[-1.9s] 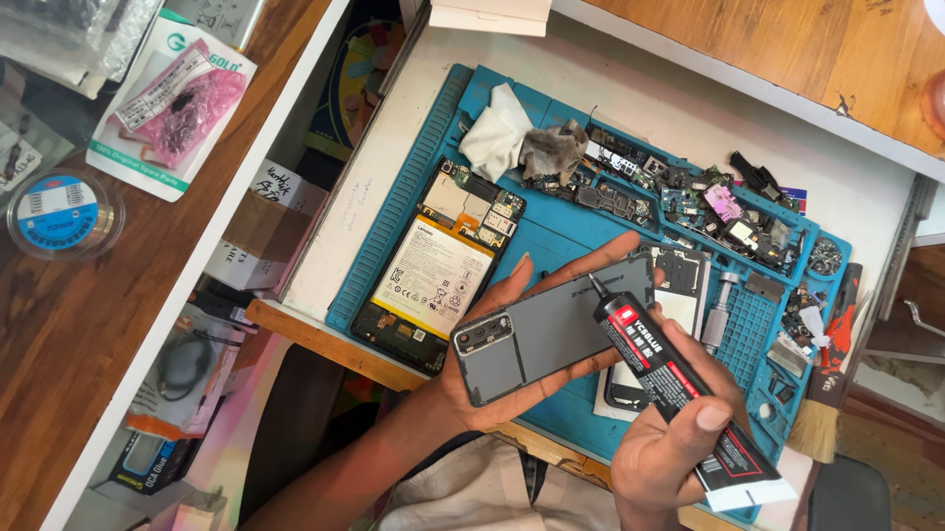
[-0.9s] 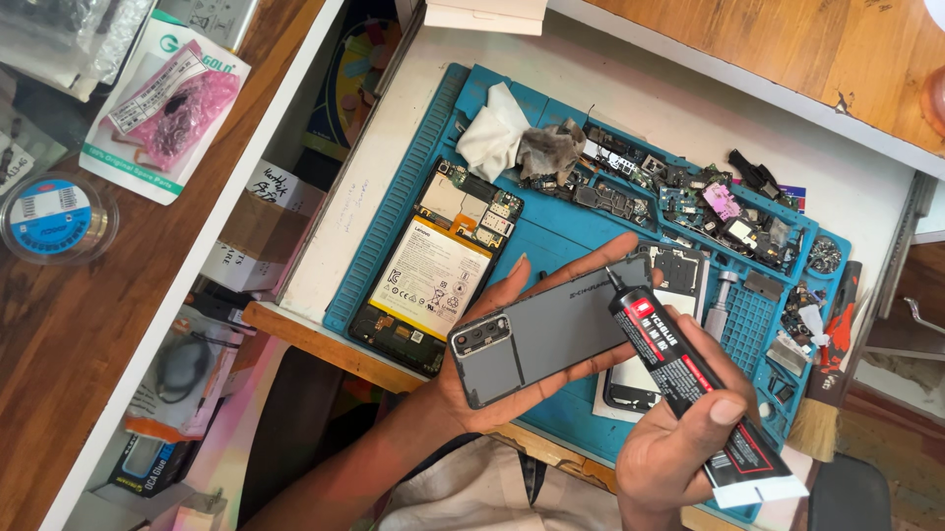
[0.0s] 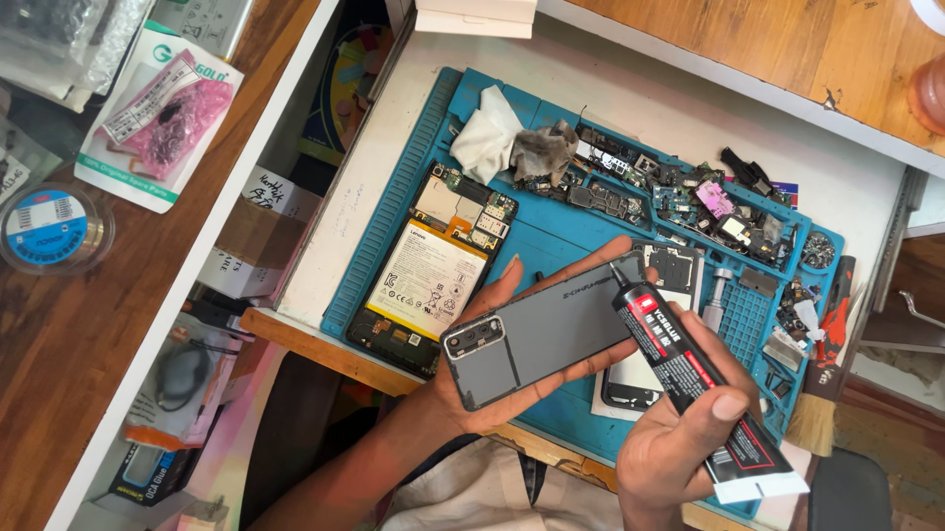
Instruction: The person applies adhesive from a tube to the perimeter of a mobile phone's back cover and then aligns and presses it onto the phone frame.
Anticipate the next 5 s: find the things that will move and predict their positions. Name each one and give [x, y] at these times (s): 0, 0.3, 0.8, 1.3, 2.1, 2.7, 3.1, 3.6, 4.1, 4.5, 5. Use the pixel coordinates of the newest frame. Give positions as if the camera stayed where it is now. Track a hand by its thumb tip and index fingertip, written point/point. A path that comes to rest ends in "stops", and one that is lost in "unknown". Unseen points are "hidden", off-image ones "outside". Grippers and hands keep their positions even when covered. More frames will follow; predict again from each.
black and red adhesive tube: [703, 388] [702, 388] [704, 390] [701, 392] [735, 381] [729, 386] [737, 384] [734, 387] [735, 388] [740, 386] [742, 391]
left hand: [509, 252]/[620, 247] [509, 254]/[623, 246] [520, 263]/[625, 250] [523, 261]/[628, 251] [520, 258]/[627, 250] [519, 261]/[627, 253] [522, 262]/[628, 254] [521, 267]/[630, 255] [526, 266]/[630, 255] stops
right hand: [736, 393]/[690, 331] [735, 393]/[689, 332] [738, 396]/[694, 334] [732, 397]/[691, 333] [776, 394]/[722, 338] [770, 393]/[715, 338] [773, 394]/[721, 339] [775, 395]/[719, 335] [777, 395]/[721, 336] [781, 395]/[727, 337] [782, 398]/[729, 340]

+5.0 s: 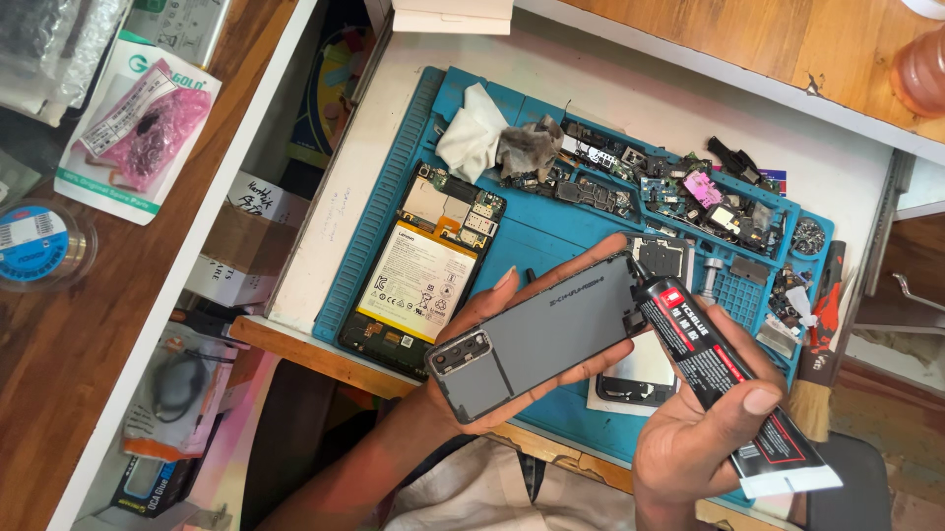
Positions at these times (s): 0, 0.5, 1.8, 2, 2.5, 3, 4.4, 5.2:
black and red adhesive tube: [728, 382] [722, 379] [723, 369] [643, 381] [605, 373] [603, 379] [617, 380] [624, 381]
left hand: [507, 265]/[613, 251] [507, 265]/[613, 248] [444, 251]/[530, 207] [443, 256]/[534, 219] [465, 268]/[559, 228] stops
right hand: [767, 388]/[715, 331] [761, 388]/[709, 330] [777, 390]/[719, 318] [677, 392]/[634, 325] [621, 379]/[594, 313] [623, 385]/[592, 316] [642, 389]/[604, 317] [649, 393]/[609, 322]

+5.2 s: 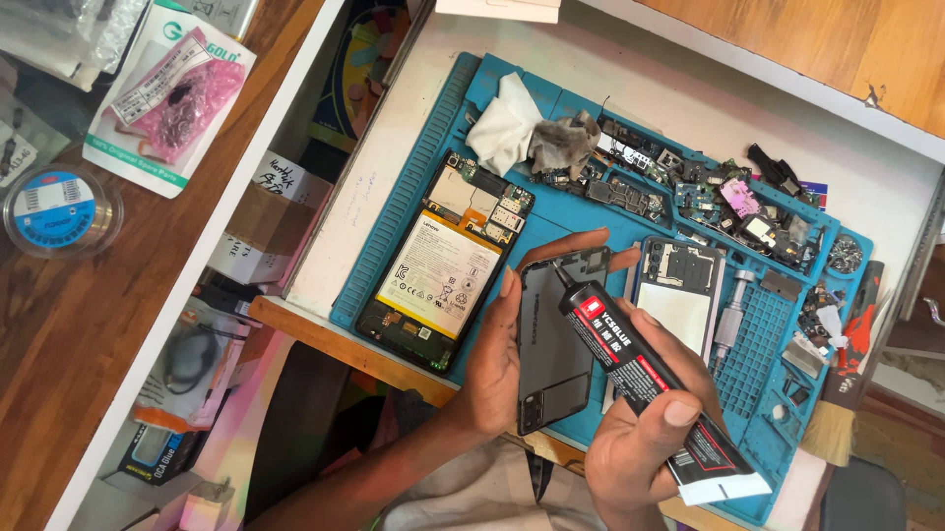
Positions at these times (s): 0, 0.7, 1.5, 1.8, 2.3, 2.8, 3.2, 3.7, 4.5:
black and red adhesive tube: [659, 388] [671, 384] [665, 383] [666, 382] [667, 381] [674, 381] [675, 383] [685, 380] [678, 384]
right hand: [689, 402]/[644, 326] [699, 395]/[656, 327] [698, 390]/[650, 325] [700, 388]/[648, 323] [697, 392]/[651, 322] [708, 389]/[664, 318] [708, 390]/[665, 321] [717, 391]/[672, 322] [708, 393]/[665, 327]

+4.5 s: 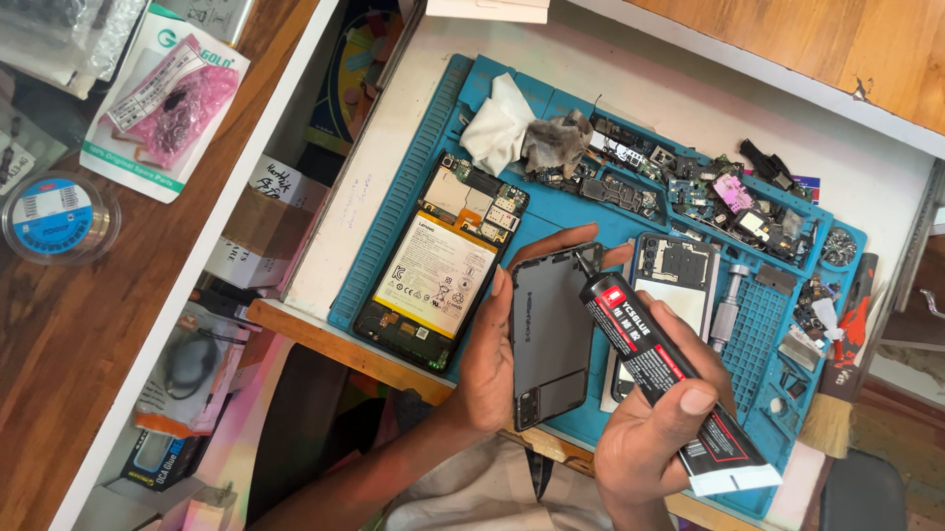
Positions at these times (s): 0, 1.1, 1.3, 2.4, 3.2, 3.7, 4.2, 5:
black and red adhesive tube: [673, 379] [676, 382] [683, 378] [693, 378] [688, 375] [695, 382] stops
right hand: [703, 387]/[660, 323] [708, 390]/[666, 324] [713, 389]/[671, 323] [724, 386]/[689, 318] [718, 385]/[680, 320] [725, 392]/[685, 326] stops

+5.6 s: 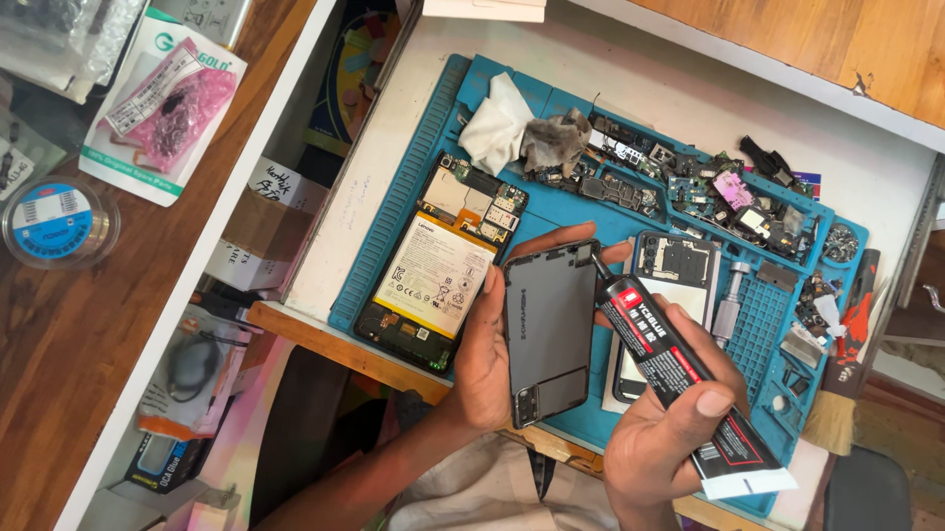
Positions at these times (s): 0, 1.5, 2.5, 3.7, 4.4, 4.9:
gray phone back cover: [549, 335] [548, 332] [546, 333] [539, 321] [633, 361] [609, 367]
black and red adhesive tube: [690, 382] [676, 388] [687, 386] [684, 324] [846, 319] [810, 324]
left hand: [486, 263]/[584, 228] [484, 264]/[581, 225] [482, 263]/[577, 225] [476, 321]/[477, 208] [534, 245]/[587, 225] [578, 291]/[678, 303]
right hand: [719, 389]/[679, 327] [702, 393]/[667, 326] [715, 393]/[673, 330] [748, 353]/[678, 285] [925, 351]/[846, 293] [906, 342]/[816, 270]

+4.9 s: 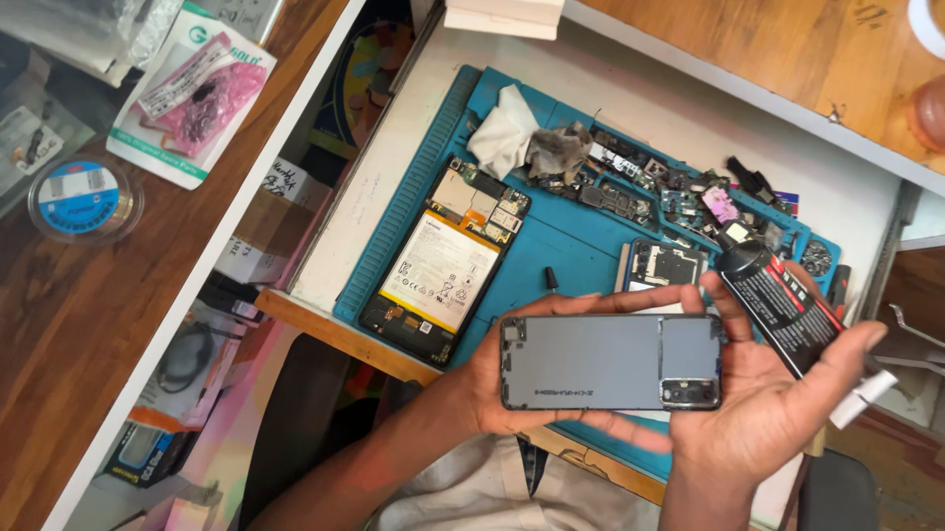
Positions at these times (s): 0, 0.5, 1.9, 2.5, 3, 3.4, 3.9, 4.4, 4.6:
gray phone back cover: [611, 363] [556, 299] [570, 306] [572, 305] stops
black and red adhesive tube: [797, 327] [631, 401] [606, 405] [617, 402] [627, 398] [637, 394] [628, 400] [643, 392] [640, 396]
left hand: [586, 289]/[677, 305] [533, 252]/[599, 219] [554, 259]/[618, 228] [557, 259]/[622, 230] [556, 260]/[620, 232] [558, 258]/[623, 232] [550, 263]/[616, 237] [554, 262]/[620, 237] [557, 260]/[626, 234]
right hand: [882, 344]/[803, 278] [659, 400]/[611, 351] [624, 408]/[589, 350] [637, 399]/[598, 347] [642, 392]/[606, 341] [654, 388]/[615, 340] [644, 392]/[605, 343] [662, 385]/[630, 335] [660, 388]/[624, 342]

